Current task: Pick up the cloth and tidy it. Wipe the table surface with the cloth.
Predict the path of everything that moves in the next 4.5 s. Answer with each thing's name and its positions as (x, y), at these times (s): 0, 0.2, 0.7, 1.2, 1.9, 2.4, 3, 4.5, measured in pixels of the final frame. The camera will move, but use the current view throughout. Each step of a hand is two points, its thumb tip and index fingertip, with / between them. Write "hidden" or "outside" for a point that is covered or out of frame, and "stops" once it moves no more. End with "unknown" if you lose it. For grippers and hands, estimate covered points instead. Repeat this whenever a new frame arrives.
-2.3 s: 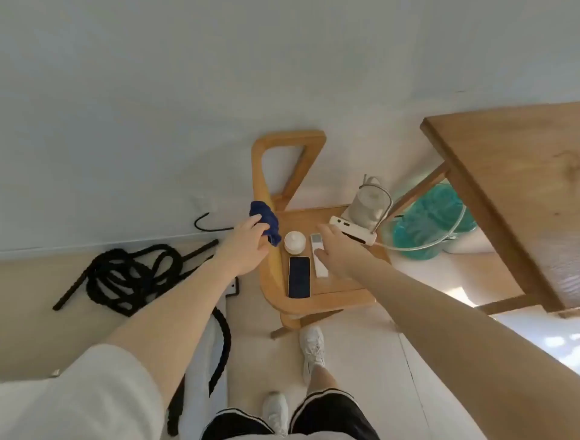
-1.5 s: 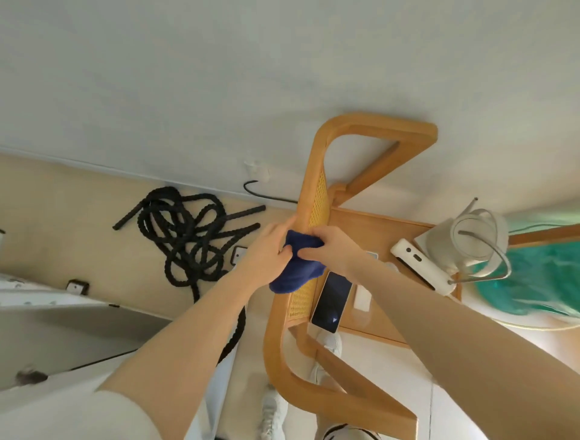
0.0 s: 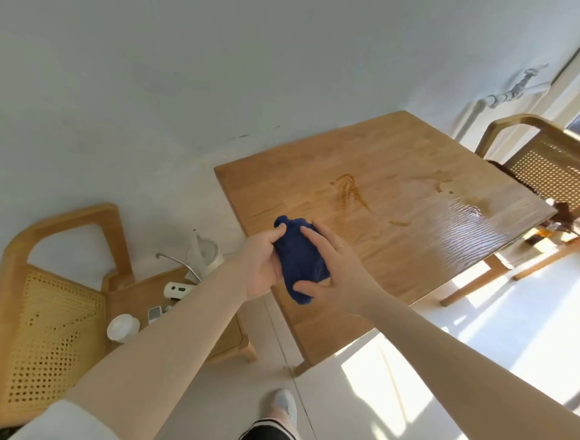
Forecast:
dark blue cloth: (300, 259) (308, 220) (282, 190) (254, 184) (256, 179) (265, 176) (279, 176) (281, 154)
left hand: (288, 224)/(306, 229) (304, 194)/(311, 201) (269, 185)/(263, 179) (275, 218)/(232, 194) (274, 216)/(230, 186) (274, 217)/(231, 186) (273, 218)/(231, 185) (297, 201)/(255, 180)
right hand: (295, 281)/(299, 230) (307, 230)/(302, 195) (282, 195)/(274, 169) (250, 197)/(238, 192) (245, 192)/(232, 186) (256, 189)/(242, 183) (269, 188)/(258, 184) (272, 161)/(260, 157)

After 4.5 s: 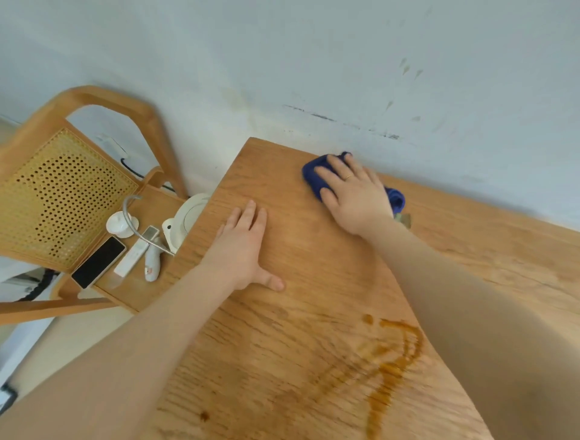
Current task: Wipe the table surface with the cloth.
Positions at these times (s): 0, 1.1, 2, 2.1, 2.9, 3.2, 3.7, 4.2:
dark blue cloth: (350, 186) (347, 221) (412, 210) (395, 250) (440, 280) (468, 218) (497, 228) (496, 256)
left hand: (285, 286)/(264, 201) (288, 280)/(266, 198) (288, 280)/(259, 210) (294, 280)/(276, 214) (394, 299)/(352, 232) stops
right hand: (324, 188)/(319, 166) (322, 226)/(315, 203) (380, 208)/(379, 184) (369, 262)/(356, 234) (419, 297)/(392, 270) (434, 215)/(428, 191) (463, 217)/(461, 196) (466, 245)/(455, 224)

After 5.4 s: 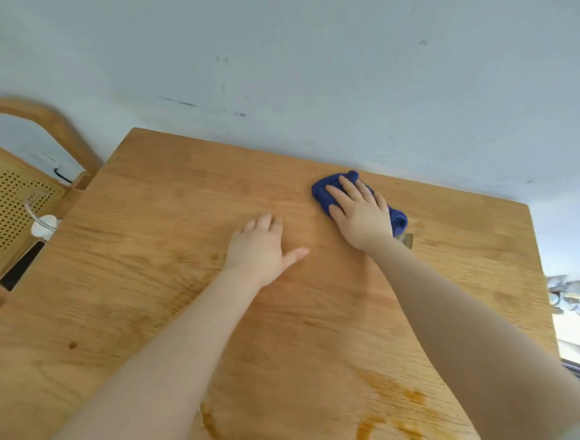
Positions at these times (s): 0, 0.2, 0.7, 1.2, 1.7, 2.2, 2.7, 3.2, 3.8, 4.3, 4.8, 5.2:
dark blue cloth: (357, 204) (365, 199) (382, 186) (375, 199) (374, 237) (379, 257) (411, 251) (457, 225) (475, 224) (499, 214) (508, 212) (525, 275)
left hand: (307, 245)/(278, 207) (329, 274)/(285, 212) (327, 272)/(283, 210) (327, 270)/(284, 211) (328, 271)/(284, 211) (329, 273)/(285, 212) (329, 273)/(285, 211) (391, 284)/(368, 240) (446, 311)/(396, 233) stops
right hand: (331, 203)/(327, 185) (341, 199)/(336, 183) (359, 185)/(354, 166) (351, 203)/(344, 188) (351, 246)/(342, 228) (355, 265)/(347, 245) (385, 254)/(374, 233) (429, 222)/(422, 203) (445, 223)/(435, 207) (473, 209)/(463, 192) (505, 214)/(483, 197) (522, 283)/(492, 265)

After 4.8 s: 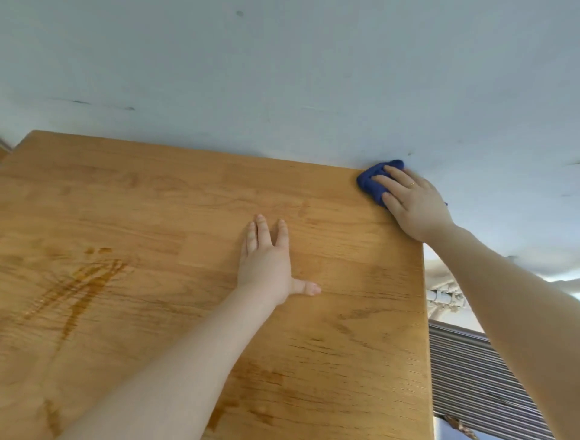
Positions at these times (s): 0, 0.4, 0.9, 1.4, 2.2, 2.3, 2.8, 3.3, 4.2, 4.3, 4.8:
dark blue cloth: (394, 186) (400, 247) (404, 351) (391, 351) (369, 306) (368, 274) (342, 310) (298, 333) (286, 292) (256, 339) (265, 284)
left hand: (322, 285)/(279, 213) (322, 286)/(280, 213) (322, 287)/(283, 219) (308, 416)/(288, 296) (328, 378)/(293, 299) (317, 369)/(293, 297) (264, 326)/(268, 278) (185, 389)/(188, 281) (185, 392)/(179, 280) (185, 390)/(179, 280) (188, 387)/(171, 279)
right hand: (385, 187)/(377, 174) (392, 255)/(377, 240) (391, 384)/(362, 346) (362, 364)/(351, 323) (335, 315)/(326, 288) (335, 274)/(329, 250) (311, 316)/(304, 287) (265, 347)/(259, 317) (252, 290)/(255, 263) (221, 349)/(222, 312) (232, 287)/(232, 257)

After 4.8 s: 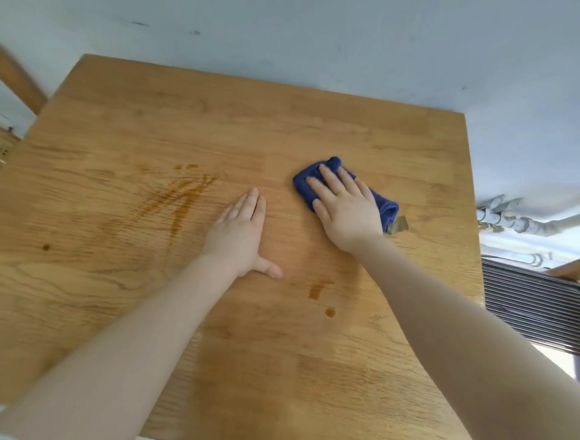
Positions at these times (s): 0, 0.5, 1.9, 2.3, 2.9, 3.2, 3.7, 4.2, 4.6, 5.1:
dark blue cloth: (343, 195) (326, 187) (254, 214) (264, 175) (230, 172) (184, 228) (181, 216) (146, 204) (174, 182) (120, 214)
left hand: (286, 273)/(261, 189) (286, 267)/(251, 197) (160, 264)/(134, 178) (156, 265)/(138, 179) (159, 266)/(137, 179) (158, 265)/(127, 174) (157, 261)/(104, 184) (108, 274)/(88, 189) (66, 273)/(51, 193) (50, 268)/(40, 176)
right hand: (315, 196)/(310, 174) (298, 189)/(291, 169) (219, 216)/(223, 196) (237, 168)/(241, 150) (200, 166)/(203, 148) (151, 245)/(150, 228) (152, 233)/(139, 209) (114, 214)/(101, 189) (146, 184)/(143, 162) (87, 220)/(94, 198)

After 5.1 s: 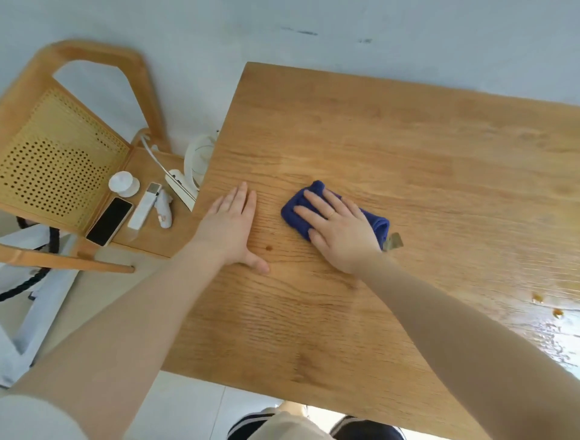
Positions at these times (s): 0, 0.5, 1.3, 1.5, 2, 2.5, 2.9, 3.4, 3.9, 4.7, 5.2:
dark blue cloth: (333, 220) (315, 217) (293, 154) (288, 165) (255, 159) (239, 174) (237, 227) (242, 204) (244, 185) (221, 233) (223, 227)
left hand: (275, 270)/(253, 183) (274, 270)/(253, 182) (274, 267)/(248, 178) (274, 266)/(248, 180) (211, 251)/(199, 192) (187, 243)/(172, 197) (217, 257)/(217, 196) (228, 203)/(234, 180) (218, 199)/(237, 190) (204, 290)/(190, 215) (206, 290)/(190, 213)
right hand: (310, 225)/(297, 203) (292, 227)/(281, 206) (269, 157)/(261, 139) (266, 171)/(254, 151) (224, 162)/(223, 141) (210, 182)/(208, 163) (217, 251)/(220, 205) (251, 204)/(259, 194) (252, 204)/(236, 160) (194, 254)/(200, 213) (197, 237)/(207, 201)

